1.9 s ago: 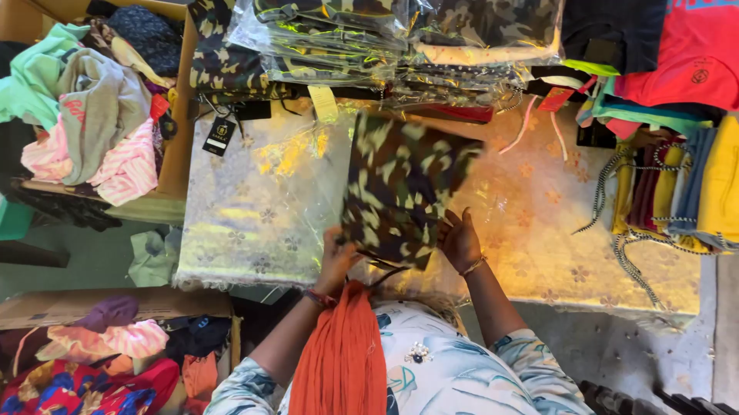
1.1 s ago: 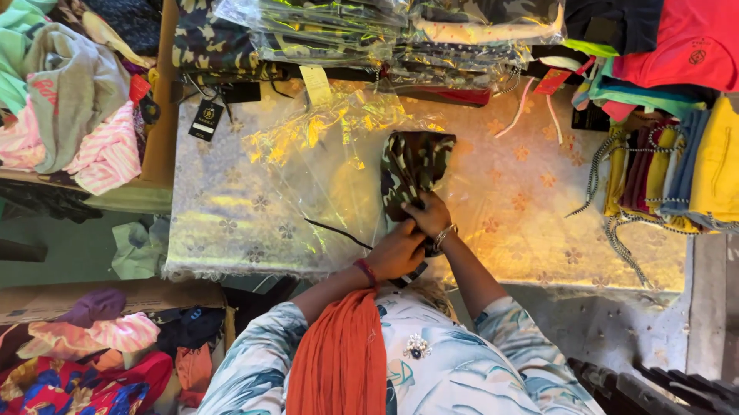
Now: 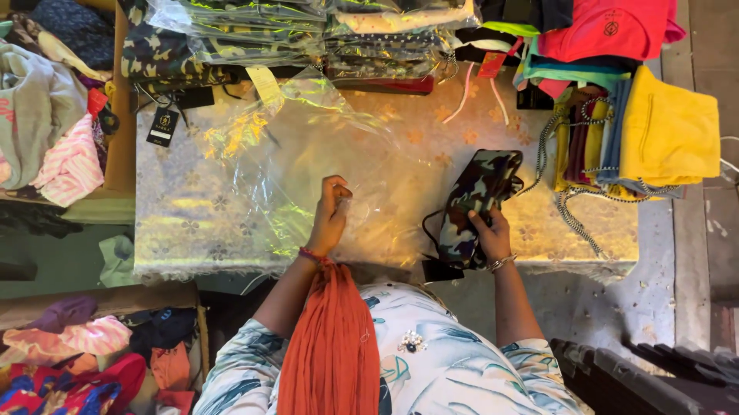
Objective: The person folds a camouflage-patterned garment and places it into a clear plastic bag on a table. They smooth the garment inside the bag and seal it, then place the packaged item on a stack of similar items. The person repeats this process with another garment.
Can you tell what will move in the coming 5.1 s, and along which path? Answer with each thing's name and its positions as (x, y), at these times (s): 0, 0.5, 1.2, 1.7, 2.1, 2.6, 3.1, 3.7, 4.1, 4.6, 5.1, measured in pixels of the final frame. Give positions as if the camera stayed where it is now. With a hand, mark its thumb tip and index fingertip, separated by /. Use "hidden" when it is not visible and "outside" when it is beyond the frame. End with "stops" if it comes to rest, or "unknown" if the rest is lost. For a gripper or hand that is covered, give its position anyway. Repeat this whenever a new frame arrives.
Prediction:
green camouflage garment: (477, 205) (483, 202) (490, 195) (453, 146) (382, 172) (393, 171) (396, 166) (428, 178) (438, 189) (401, 253) (391, 209)
clear plastic bag: (329, 161) (331, 175) (342, 196) (315, 190) (310, 188) (311, 183) (302, 192) (305, 187) (325, 181) (349, 179) (341, 191)
left hand: (347, 198)/(345, 184) (363, 219)/(357, 201) (291, 245)/(266, 256) (335, 225)/(339, 235) (307, 243)/(275, 231) (322, 228)/(305, 216) (290, 254)/(271, 242) (335, 235)/(329, 233) (360, 210)/(356, 195) (364, 199)/(366, 195) (391, 210)/(392, 200)
right hand: (471, 212)/(473, 206) (474, 215)/(476, 206) (482, 209)/(485, 200) (435, 211)/(441, 200) (395, 195)/(393, 180) (408, 198)/(407, 183) (413, 193)/(412, 177) (450, 205)/(445, 189) (475, 219)/(465, 201) (433, 264)/(421, 255) (420, 243)/(411, 230)

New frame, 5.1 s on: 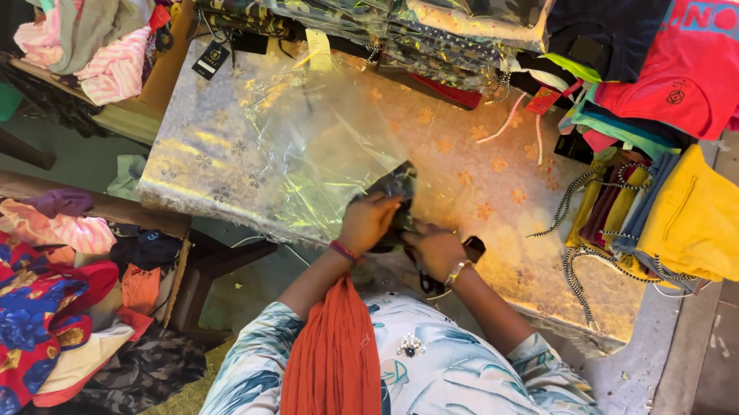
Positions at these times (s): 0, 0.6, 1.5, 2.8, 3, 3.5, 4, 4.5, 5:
green camouflage garment: (395, 207) (384, 174) (372, 170) (348, 153) (349, 155) (355, 158) (355, 161) (366, 162) (366, 151)
clear plastic bag: (352, 161) (367, 171) (363, 163) (355, 153) (353, 155) (359, 159) (360, 159) (370, 160) (373, 149)
left hand: (394, 205)/(399, 196) (422, 245)/(434, 232) (412, 243)/(426, 222) (349, 249)/(363, 225) (340, 249)/(354, 228) (342, 244)/(344, 225) (339, 217)/(343, 223) (389, 219)/(397, 194) (354, 155)/(347, 136)
right hand: (412, 249)/(408, 234) (400, 212)/(401, 192) (357, 191)/(367, 154) (431, 190)/(416, 182) (425, 196)/(421, 191) (425, 205)/(424, 200) (421, 184)/(427, 192) (426, 179)/(434, 186) (417, 220)/(423, 198)

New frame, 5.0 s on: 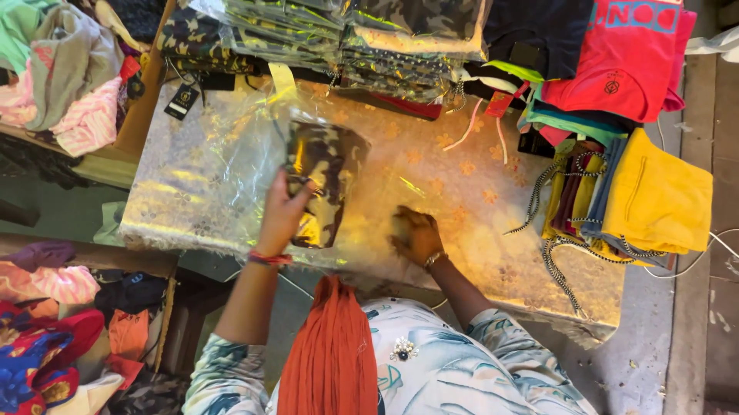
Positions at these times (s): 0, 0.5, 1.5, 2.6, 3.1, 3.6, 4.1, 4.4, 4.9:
green camouflage garment: (323, 179) outside (411, 20) stops
clear plastic bag: (326, 176) outside (412, 26) stops
brown camouflage garment: (202, 40) (202, 40) (202, 40) (202, 40) (202, 40) (186, 24) (134, 33) (215, 147) (343, 186)
pile of clear plastic bags: (266, 179) (266, 179) (266, 179) (315, 184) (280, 178) stops
left hand: (315, 183)/(307, 166) outside (365, 93)/(335, 64) (309, 193)/(314, 185) (234, 70)/(216, 44) (224, 62)/(221, 39) (101, 10)/outside (213, 119)/(227, 106) (313, 227)/(313, 209)
right hand: (392, 236)/(396, 214) (390, 237)/(395, 215) (390, 237)/(393, 215) (357, 216)/(364, 200) (363, 223)/(372, 202) (362, 223)/(370, 203) (362, 220)/(370, 200) (361, 230)/(367, 207) (403, 190)/(381, 193)

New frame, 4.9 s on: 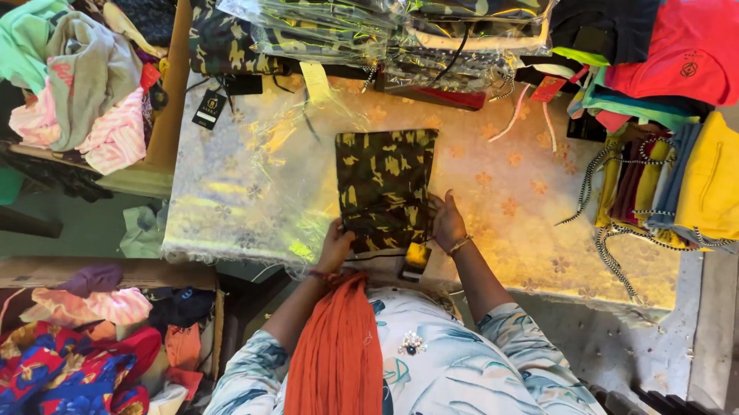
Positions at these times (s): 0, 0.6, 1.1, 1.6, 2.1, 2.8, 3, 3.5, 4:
brown camouflage garment: (385, 190) (405, 191) (450, 218) (463, 225) (490, 225) (466, 253) (466, 257) (491, 240) (476, 223)
clear plastic bag: hidden (327, 182) (327, 182) (335, 170) (364, 163) (409, 194) (422, 183) (471, 192) (498, 200)
left hand: (353, 233)/(350, 213) (403, 242)/(399, 215) (366, 220)/(372, 197) (353, 187)/(342, 191) (389, 227)/(386, 201) (420, 217)/(424, 209) (433, 222)/(437, 214) (467, 231)/(472, 219) (502, 248)/(512, 236)
right hand: (447, 190)/(421, 193) (396, 205)/(402, 198) (448, 220)/(455, 209) (464, 229)/(463, 219) (493, 243)/(494, 223) (472, 266)/(464, 248) (478, 279)/(464, 261) (480, 255)/(475, 242) (466, 240)/(464, 229)

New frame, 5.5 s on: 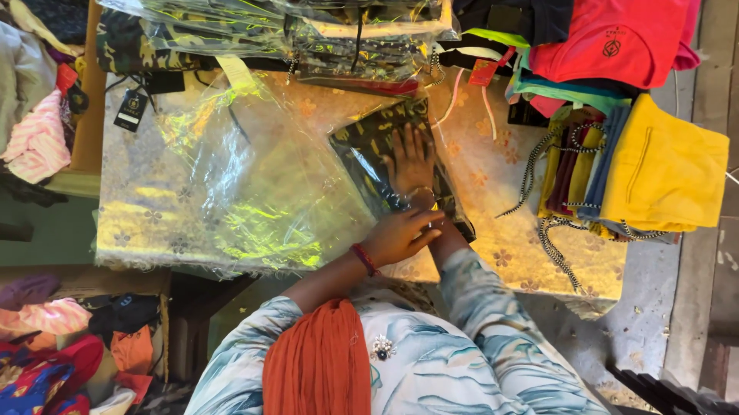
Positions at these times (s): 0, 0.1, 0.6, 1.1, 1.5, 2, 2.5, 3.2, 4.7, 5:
brown camouflage garment: (395, 167) (395, 166) (385, 155) (363, 159) (365, 167) (378, 160) (390, 158) (287, 162) outside outside
clear plastic bag: (390, 159) (392, 158) (387, 158) (365, 164) (367, 169) (380, 158) (393, 158) (293, 156) outside outside
pile of clear plastic bags: (254, 179) (254, 179) (254, 179) (254, 179) (254, 179) (254, 179) (254, 179) (269, 181) (289, 170) (289, 170)
left hand: (436, 233)/(440, 218) (421, 229)/(429, 200) (375, 244)/(389, 213) (331, 246)/(347, 227) (331, 219)/(334, 217) (356, 227)/(360, 214) (376, 201)/(376, 184) (283, 167)/(284, 154) outside outside
right hand: (385, 159)/(397, 132) (392, 180)/(399, 152) (410, 224)/(417, 191) (445, 222)/(428, 206) (424, 209)/(424, 211) (438, 195)/(437, 206) (461, 186)/(459, 184) (358, 254)/(350, 241) (348, 264)/(329, 226) (347, 266)/(331, 231)

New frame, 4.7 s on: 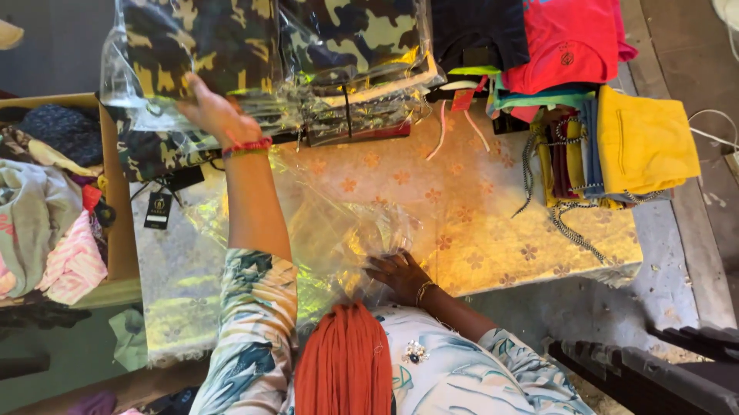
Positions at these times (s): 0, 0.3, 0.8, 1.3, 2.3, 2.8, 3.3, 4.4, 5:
brown camouflage garment: (202, 48) (209, 57) (190, 79) (190, 79) (190, 79) (190, 79) (190, 79) (190, 79) hidden
clear plastic bag: (194, 58) (203, 68) (188, 87) (188, 87) (188, 87) (188, 87) (188, 87) (188, 87) hidden
bunch of folded camouflage garments: (159, 148) (159, 148) (159, 148) (159, 148) (159, 148) (137, 145) (119, 176) (446, 184) (453, 190)
left hand: (187, 77)/(183, 84) (197, 74)/(193, 76) (334, 259)/(302, 234) (327, 236)/(308, 215) (176, 173)/(190, 176) (164, 139)/(174, 129) (114, 193)/(123, 176) (436, 239)/(438, 236) (442, 263)/(442, 234)
right hand: (392, 301)/(366, 270) (391, 303)/(367, 274) (398, 287)/(388, 275) (366, 274)/(354, 247) (378, 256)/(377, 232) (378, 255)/(375, 231) (379, 254)/(375, 229) (414, 256)/(407, 251) (467, 239)/(487, 220)

